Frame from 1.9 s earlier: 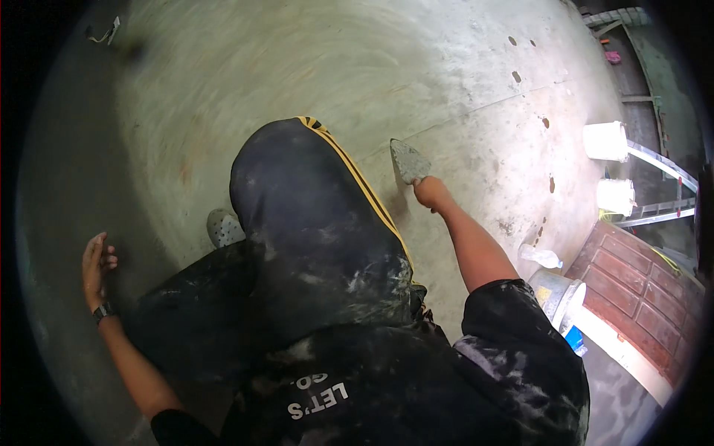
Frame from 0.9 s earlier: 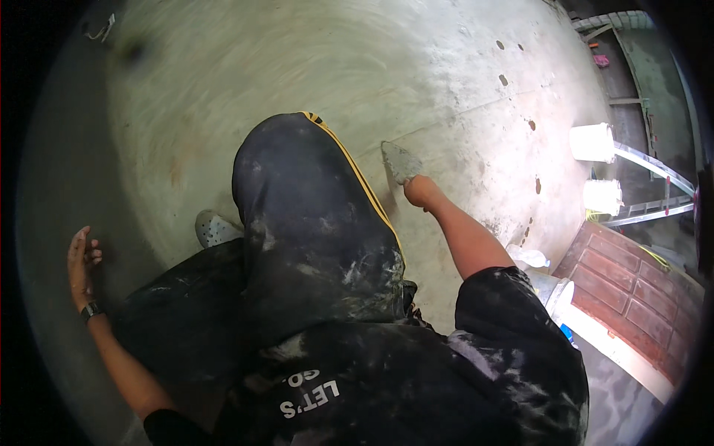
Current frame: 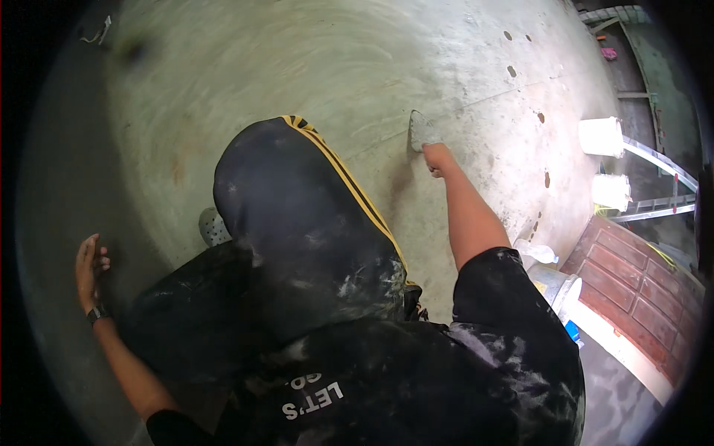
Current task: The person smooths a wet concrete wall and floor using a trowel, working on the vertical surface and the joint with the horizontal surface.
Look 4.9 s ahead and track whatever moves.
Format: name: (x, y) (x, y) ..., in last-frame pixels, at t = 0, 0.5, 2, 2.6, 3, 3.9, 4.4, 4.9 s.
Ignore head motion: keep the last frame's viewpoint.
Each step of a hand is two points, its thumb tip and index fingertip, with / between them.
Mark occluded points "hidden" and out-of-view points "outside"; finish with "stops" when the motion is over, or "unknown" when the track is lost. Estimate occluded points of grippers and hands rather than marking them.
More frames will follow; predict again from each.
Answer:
pointed metal trowel: (422, 133) (403, 132) (369, 145) (413, 102) (405, 103) (409, 109) (408, 115) (377, 140)
right hand: (418, 146)/(423, 160) (401, 152)/(404, 164) (367, 164)/(372, 180) (413, 116)/(410, 133) (405, 118)/(405, 135) (408, 125)/(408, 142) (403, 131)/(404, 149) (380, 156)/(386, 175)

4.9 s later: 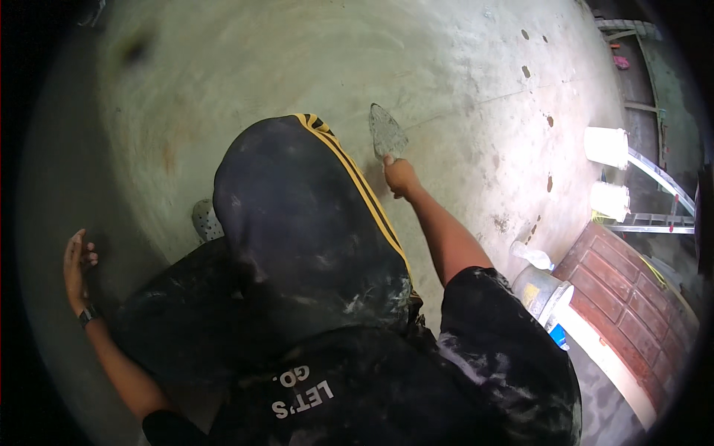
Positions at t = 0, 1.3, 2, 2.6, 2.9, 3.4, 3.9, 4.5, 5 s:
pointed metal trowel: (387, 134) (397, 134) (429, 120) (379, 127) (350, 132) (379, 121) (368, 126) (376, 126) (396, 124)
right hand: (389, 152)/(393, 171) (402, 153)/(409, 171) (407, 147)/(414, 157) (393, 144)/(400, 159) (361, 144)/(372, 162) (386, 145)/(391, 156) (377, 148)/(384, 160) (375, 150)/(383, 160) (388, 146)/(397, 157)

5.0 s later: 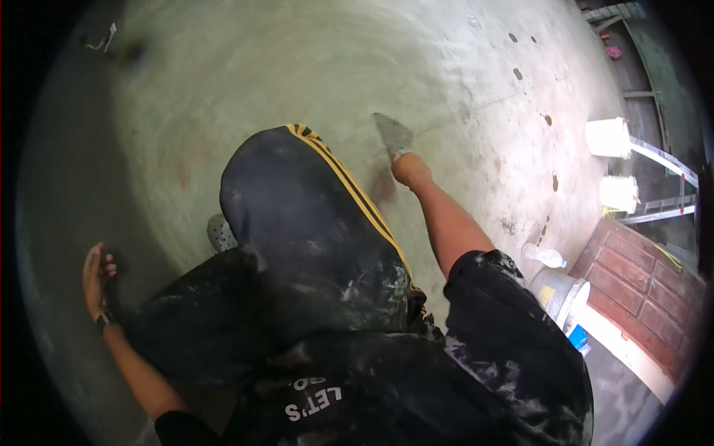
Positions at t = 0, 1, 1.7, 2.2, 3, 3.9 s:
pointed metal trowel: (394, 136) (404, 150) (390, 166) (406, 164) (387, 165) hidden
left hand: (95, 250)/(101, 246) (95, 251)/(101, 246) (96, 250)/(102, 245) (96, 250)/(103, 246) (84, 244)/(86, 234) (309, 274)/(321, 259)
right hand: (388, 157)/(398, 168) (393, 172)/(402, 189) (392, 190)/(403, 201) (404, 188)/(413, 199) (392, 188)/(400, 202) (467, 199)/(471, 203)

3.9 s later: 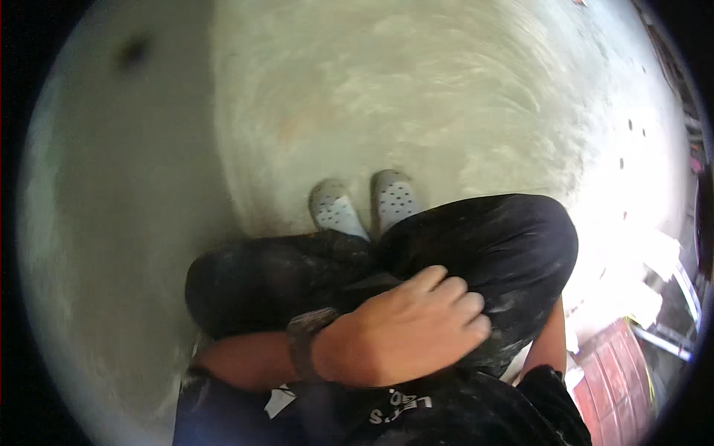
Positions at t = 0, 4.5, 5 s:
pointed metal trowel: hidden (468, 180) (523, 173)
right hand: (539, 266)/(539, 269) (457, 196)/(447, 214) (515, 184)/(497, 194)

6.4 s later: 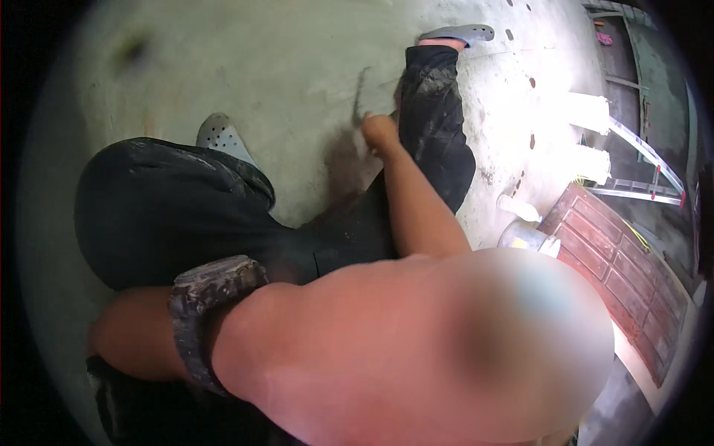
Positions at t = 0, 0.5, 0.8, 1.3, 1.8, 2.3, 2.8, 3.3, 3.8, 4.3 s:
pointed metal trowel: (371, 96) (390, 101) (321, 111) (335, 106) (367, 94) (381, 73) (319, 95) (328, 99) (390, 85) (371, 81)
left hand: (481, 382)/(498, 353) (490, 349)/(502, 322) (485, 347)/(490, 321) (488, 371)/(491, 345) (489, 331)/(493, 317) (499, 353)/(503, 316) (483, 352)/(516, 318) (475, 315)/(503, 290) (477, 328)/(518, 307) (484, 333)/(515, 309)
right hand: (366, 120)/(368, 136) (374, 130)/(378, 136) (323, 133)/(337, 146) (333, 139)/(346, 141) (367, 139)/(367, 131) (386, 91)/(384, 97) (326, 124)/(341, 127) (337, 127)/(346, 140) (385, 106)/(387, 112) (378, 99)/(386, 111)

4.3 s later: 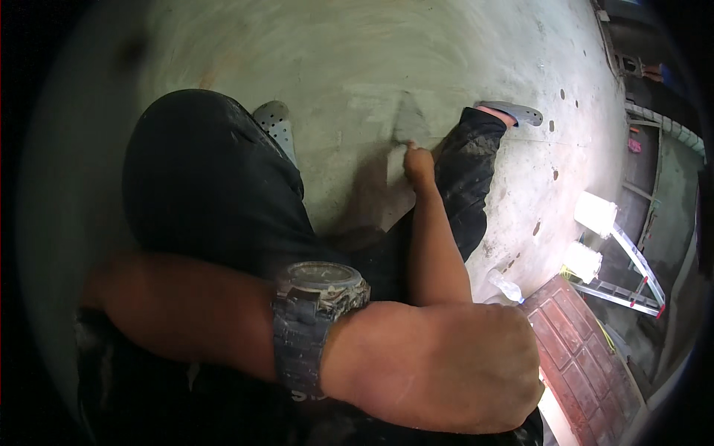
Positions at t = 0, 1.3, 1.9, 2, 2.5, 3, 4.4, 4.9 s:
pointed metal trowel: (408, 120) (392, 131) (479, 99) (552, 76) (584, 14) (578, 21) outside outside
left hand: (486, 374)/(512, 359) (486, 349)/(500, 335) (515, 366)/(524, 336) (515, 382)/(533, 352) unknown
right hand: (410, 140)/(412, 152) (400, 150)/(406, 163) (476, 142)/(458, 154) (542, 125)/(528, 141) (563, 52)/(553, 63) (564, 60)/(549, 70) (468, 40)/(481, 73) (476, 39)/(488, 73)

